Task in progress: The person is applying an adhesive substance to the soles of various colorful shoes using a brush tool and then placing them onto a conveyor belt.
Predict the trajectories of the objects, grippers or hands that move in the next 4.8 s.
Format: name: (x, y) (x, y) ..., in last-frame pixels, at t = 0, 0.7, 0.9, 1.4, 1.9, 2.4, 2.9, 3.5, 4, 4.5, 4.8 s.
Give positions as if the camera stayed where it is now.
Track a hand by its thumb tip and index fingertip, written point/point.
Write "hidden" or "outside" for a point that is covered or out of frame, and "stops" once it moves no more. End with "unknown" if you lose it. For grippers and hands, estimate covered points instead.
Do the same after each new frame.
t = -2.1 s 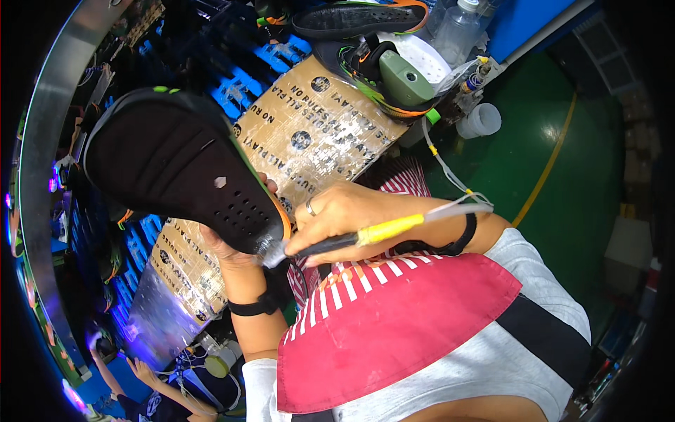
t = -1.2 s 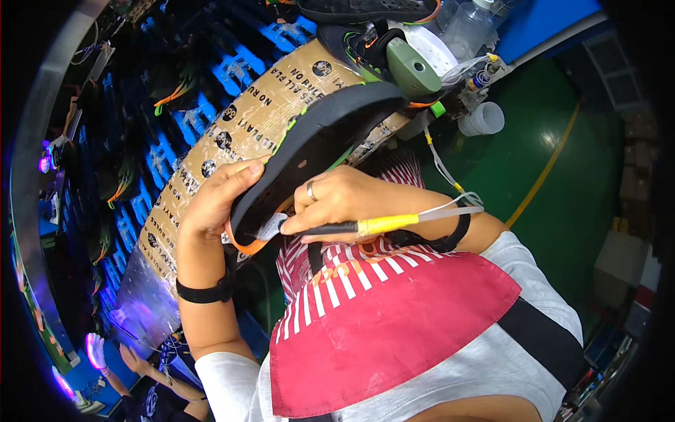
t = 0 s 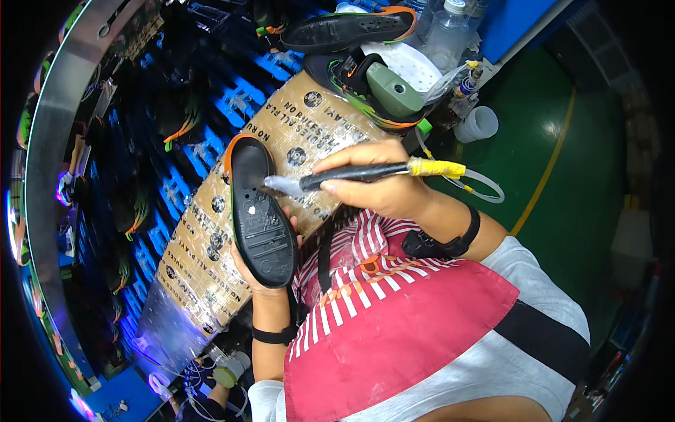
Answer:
left hand: (228, 238)/(265, 202) (237, 229)/(265, 190) (235, 234)/(264, 191) (245, 223)/(251, 187) (193, 253)/(213, 183) (177, 270)/(199, 185) (193, 214)/(232, 173) (254, 187)/(275, 188) (239, 199)/(262, 203) (236, 221)/(269, 215) (213, 230)/(245, 199)
right hand: (328, 188)/(317, 172) (260, 205)/(251, 182) (268, 180)/(266, 155) (262, 232)/(246, 217) (280, 264)/(261, 246) (305, 289)/(285, 278) (317, 274)/(296, 265) (329, 270)/(313, 270) (333, 270)/(316, 271) (323, 163)/(318, 148) (307, 206)/(298, 189)

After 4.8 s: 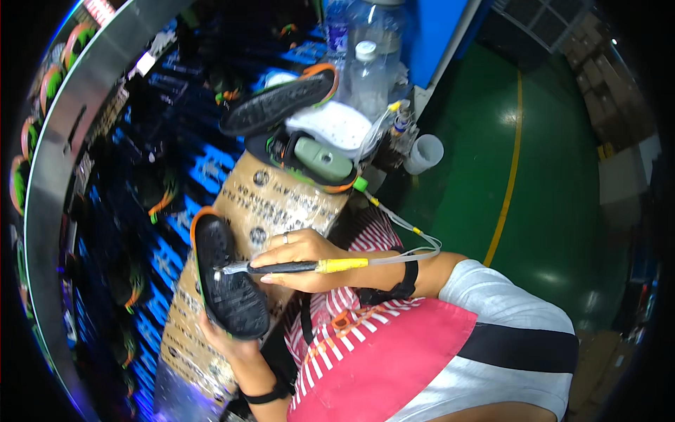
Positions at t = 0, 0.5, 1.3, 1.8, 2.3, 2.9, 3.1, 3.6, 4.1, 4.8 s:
black shoe sole with orange and green rim: (227, 276) (227, 276) outside outside hidden hidden hidden hidden hidden hidden
black shoe sole with orange and green rim: hidden (80, 45) (80, 45) (80, 45) (80, 45) (88, 36) (76, 34) (186, 217) (256, 258) (258, 261)
left hand: (200, 309)/(221, 278) (167, 311)/(190, 259) outside outside unknown
right hand: (270, 280)/(258, 268) (312, 218)/(301, 195) (387, 147)/(379, 137) (395, 140)/(388, 124) (387, 153)/(375, 131) (383, 223)/(366, 195) (408, 213)/(392, 186) (389, 161)/(375, 149) (346, 196)/(332, 180) (254, 256)/(243, 241)

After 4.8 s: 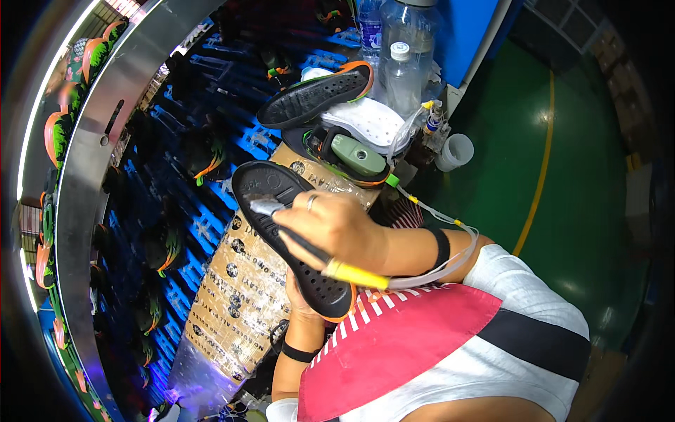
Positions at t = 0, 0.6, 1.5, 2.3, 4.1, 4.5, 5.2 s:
black shoe sole with orange and green rim: (290, 241) (253, 227) (209, 250) (305, 232) (275, 265) (277, 264) (266, 247)
left hand: (285, 261)/(308, 241) (266, 264)/(300, 241) (225, 293)/(256, 241) (269, 255)/(284, 239) (256, 276)/(271, 247) (268, 278)/(275, 251) (255, 282)/(271, 253)
right hand: (290, 232)/(282, 218) (301, 292)/(289, 282) (328, 324)/(308, 318) (325, 303)/(312, 303) (293, 249)/(287, 235) (269, 264)/(259, 250) (274, 273)/(263, 258)

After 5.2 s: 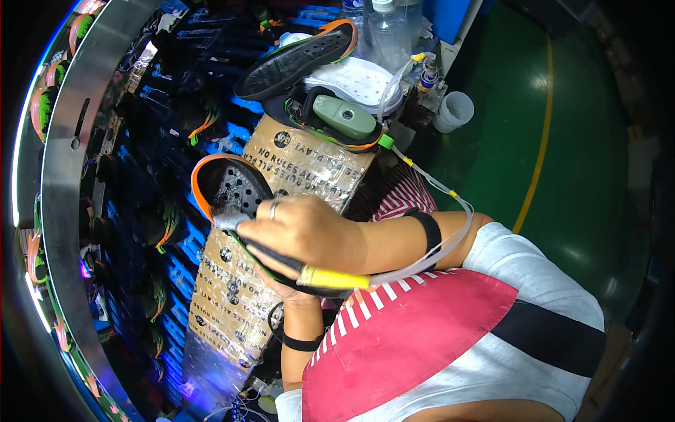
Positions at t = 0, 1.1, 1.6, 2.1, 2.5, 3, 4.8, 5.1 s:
black shoe sole with orange and green rim: (258, 222) (193, 258) (225, 210) (281, 227) (286, 243) (284, 244) hidden hidden
left hand: (250, 260)/(264, 228) (199, 289)/(207, 235) (196, 264)/(223, 220) (238, 226)/(258, 219) (248, 227)/(267, 224) (248, 246)/(263, 240) unknown
right hand: (262, 251)/(248, 234) (317, 313)/(293, 308) (322, 296)/(302, 295) (332, 290)/(313, 298) (330, 287)/(309, 290) (301, 237)/(292, 221) (402, 105)/(389, 93) (407, 111)/(393, 98)

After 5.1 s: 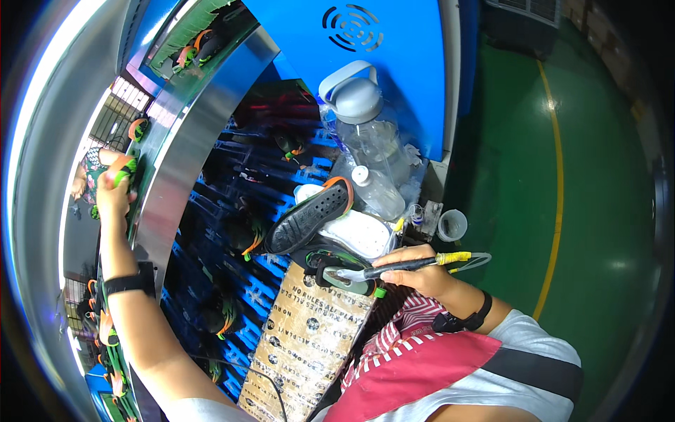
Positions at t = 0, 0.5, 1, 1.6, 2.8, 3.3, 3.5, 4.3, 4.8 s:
black shoe sole with orange and green rim: (122, 170) (204, 306) (299, 334) (297, 340) (278, 344) (252, 361) (248, 357) (315, 330) (324, 337)
left hand: (127, 177)/(116, 175) (223, 388)/(217, 381) (282, 362)/(301, 346) (291, 362)/(310, 338) (287, 364)/(307, 338) (266, 382)/(278, 344) (267, 384)/(287, 345) (290, 353)/(303, 345) (298, 351)/(311, 345)
right hand: (384, 277)/(376, 266) (372, 287)/(364, 276) (354, 314)/(347, 301) (337, 361)/(326, 355) (329, 391)/(316, 390) (330, 390)/(320, 385) (341, 396)/(327, 392) (340, 383)/(327, 382) (349, 387)/(337, 388)

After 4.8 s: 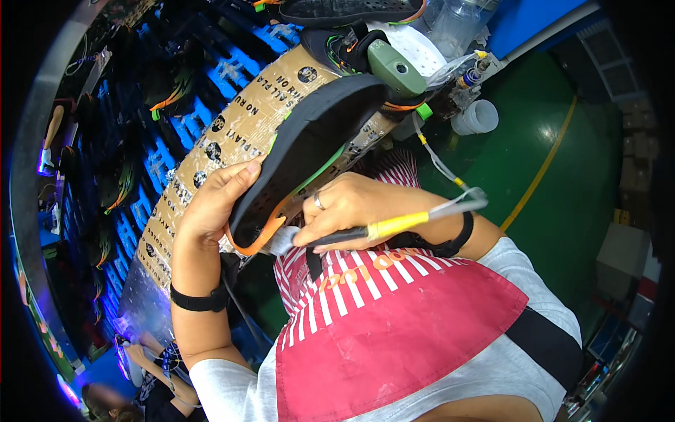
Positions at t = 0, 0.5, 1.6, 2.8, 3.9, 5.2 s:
black shoe sole with orange and green rim: (301, 156) (184, 121) (260, 166) (235, 164) (178, 160) (260, 142)
left hand: (252, 165)/(270, 167) (173, 165)/(191, 137) (226, 205)/(259, 161) (213, 218)/(238, 175) (178, 216)/(207, 146) (175, 188)/(216, 152)
right hand: (319, 252)/(299, 248) (336, 219)/(317, 202) (247, 122)/(247, 98) (236, 171)/(229, 149) (247, 261)/(230, 242) (307, 268)/(286, 259)

